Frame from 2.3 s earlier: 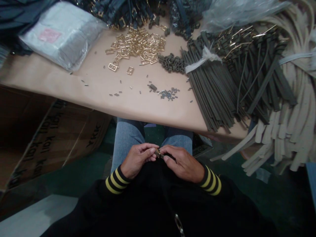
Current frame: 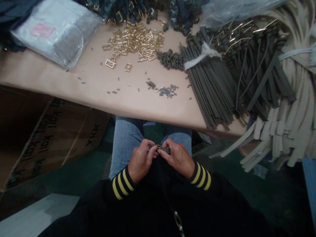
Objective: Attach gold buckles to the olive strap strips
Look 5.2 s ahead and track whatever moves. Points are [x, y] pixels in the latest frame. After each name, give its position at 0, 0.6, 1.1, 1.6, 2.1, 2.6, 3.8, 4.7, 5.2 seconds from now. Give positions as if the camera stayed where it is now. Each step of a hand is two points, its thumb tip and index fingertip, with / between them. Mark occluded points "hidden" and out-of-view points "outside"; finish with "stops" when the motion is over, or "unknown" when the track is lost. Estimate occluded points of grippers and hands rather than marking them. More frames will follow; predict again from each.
gold buckle: [157, 147] [159, 148] [160, 149] [159, 154] [160, 155] [159, 155] [160, 152] stops
olive strap strip: [165, 149] [168, 148] [168, 150] [168, 154] [169, 154] [167, 156] [170, 152] stops
left hand: [157, 147]/[156, 146] [157, 154]/[165, 138] [157, 148]/[161, 139] [160, 154]/[156, 155] [159, 158]/[156, 156] [160, 158]/[154, 159] [160, 152]/[160, 150] [160, 150]/[161, 147] [164, 155]/[166, 152]
right hand: [160, 150]/[162, 149] [159, 150]/[156, 151] [162, 152]/[160, 157] [162, 156]/[163, 154] [164, 157]/[166, 160] [166, 156]/[168, 160] [167, 152]/[167, 152] [170, 151]/[169, 152] [167, 152]/[166, 153]

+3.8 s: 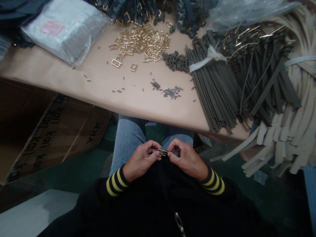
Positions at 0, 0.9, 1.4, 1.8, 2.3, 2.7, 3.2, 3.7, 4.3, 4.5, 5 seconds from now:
olive strap strip: [172, 153] [171, 153] [171, 153] [169, 153] [169, 150] [164, 151] [157, 141] [166, 133] [162, 137] [162, 143] [170, 147]
small olive keeper loop: hidden hidden hidden hidden hidden hidden hidden [169, 61] [169, 128] [169, 142] [163, 148]
left hand: [162, 152]/[162, 151] [162, 151]/[163, 147] [166, 155]/[167, 153] [161, 156]/[166, 154] [162, 152]/[162, 155] [160, 150]/[157, 152] [154, 142]/[154, 146] [150, 137]/[150, 141] [155, 144]/[153, 145] [156, 147]/[155, 149] [158, 149]/[157, 151]
right hand: [169, 153]/[169, 153] [172, 152]/[171, 152] [169, 153]/[168, 154] [168, 154]/[167, 154] [166, 152]/[165, 152] [164, 154]/[160, 149] [161, 139]/[155, 132] [170, 63]/[169, 66] [170, 128]/[164, 129] [170, 144]/[163, 148] [168, 148]/[163, 146]

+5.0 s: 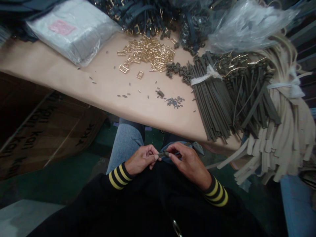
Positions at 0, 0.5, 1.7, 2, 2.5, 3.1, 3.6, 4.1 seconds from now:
olive strap strip: [173, 154] [170, 154] [167, 156] [167, 155] [169, 154] [168, 153] [168, 154] [182, 169]
right hand: [171, 155]/[166, 153] [167, 153]/[163, 153] [166, 157]/[165, 158] [165, 155]/[166, 156] [166, 155]/[168, 158] [164, 153]/[166, 155] [170, 157]/[171, 156] [168, 160]/[170, 165]

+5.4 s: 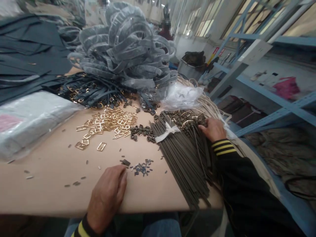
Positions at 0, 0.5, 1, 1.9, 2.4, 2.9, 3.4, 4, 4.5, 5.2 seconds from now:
olive strap strip: hidden hidden [198, 173] outside outside outside outside outside outside outside
left hand: [127, 175]/[128, 169] [128, 177]/[128, 171] [122, 180]/[124, 172] outside outside outside outside outside outside outside
right hand: [199, 125]/[203, 123] [183, 138]/[184, 138] [186, 152]/[188, 157] outside outside outside outside outside outside outside

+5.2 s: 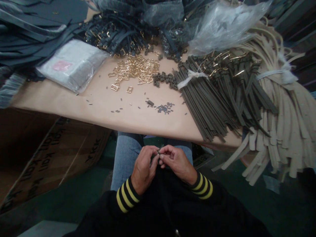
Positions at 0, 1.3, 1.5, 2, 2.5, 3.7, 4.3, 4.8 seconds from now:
olive strap strip: [159, 156] [159, 155] [160, 153] [157, 156] [161, 139] [170, 133] [166, 149] [165, 145]
left hand: [158, 157]/[160, 158] [154, 150]/[153, 152] [153, 148]/[155, 149] [156, 145]/[156, 156] [147, 95]/[150, 95] [160, 130]/[161, 127] [168, 151]/[167, 147] [164, 139]/[160, 146]
right hand: [157, 157]/[160, 155] [166, 160]/[160, 152] [162, 155]/[158, 159] [157, 154]/[159, 161] [163, 137]/[163, 145] [174, 136]/[174, 143] [171, 151]/[173, 157] [166, 149]/[169, 153]

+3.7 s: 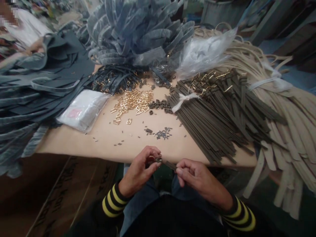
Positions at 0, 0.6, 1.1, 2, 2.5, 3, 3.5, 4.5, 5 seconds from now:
olive strap strip: [171, 166] [170, 184] [168, 180] [178, 158] [177, 175] [179, 177] [177, 177] [183, 196] [174, 188]
gold buckle: [129, 122] [129, 122] [129, 122] [149, 144] [173, 180] [172, 184] [172, 185] [176, 194] [180, 192]
left hand: [160, 163]/[160, 160] [172, 187]/[171, 180] [165, 173]/[163, 181] [151, 137]/[148, 139] [172, 173]/[168, 174] [175, 184]/[174, 181] [171, 183]/[170, 183] [175, 188]/[175, 189] [180, 190]/[182, 195]
right hand: [174, 169]/[177, 176] [175, 186]/[178, 193] [170, 184]/[174, 189] [173, 164]/[175, 167] [173, 186]/[174, 187] [173, 186]/[177, 190] [179, 181]/[179, 184] [185, 197]/[189, 200] [177, 191]/[180, 196]

